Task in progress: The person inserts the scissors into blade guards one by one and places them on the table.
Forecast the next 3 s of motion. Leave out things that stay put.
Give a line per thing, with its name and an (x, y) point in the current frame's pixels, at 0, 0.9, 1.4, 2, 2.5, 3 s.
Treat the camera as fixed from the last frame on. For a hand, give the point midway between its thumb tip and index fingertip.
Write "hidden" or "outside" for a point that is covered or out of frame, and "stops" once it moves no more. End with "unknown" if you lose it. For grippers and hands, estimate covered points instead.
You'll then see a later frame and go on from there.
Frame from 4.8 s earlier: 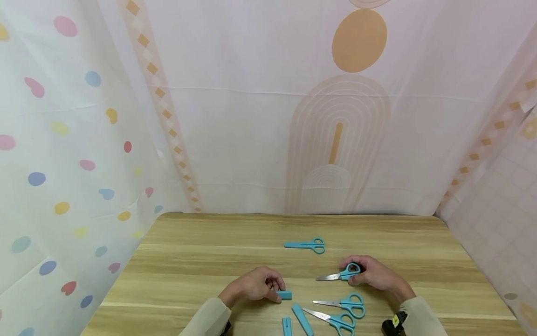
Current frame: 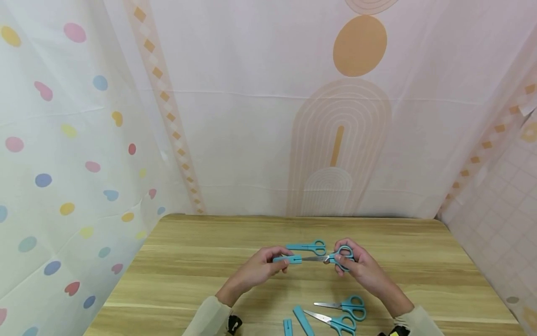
right hand: (322, 252) (316, 252) (314, 252) (312, 253) stops

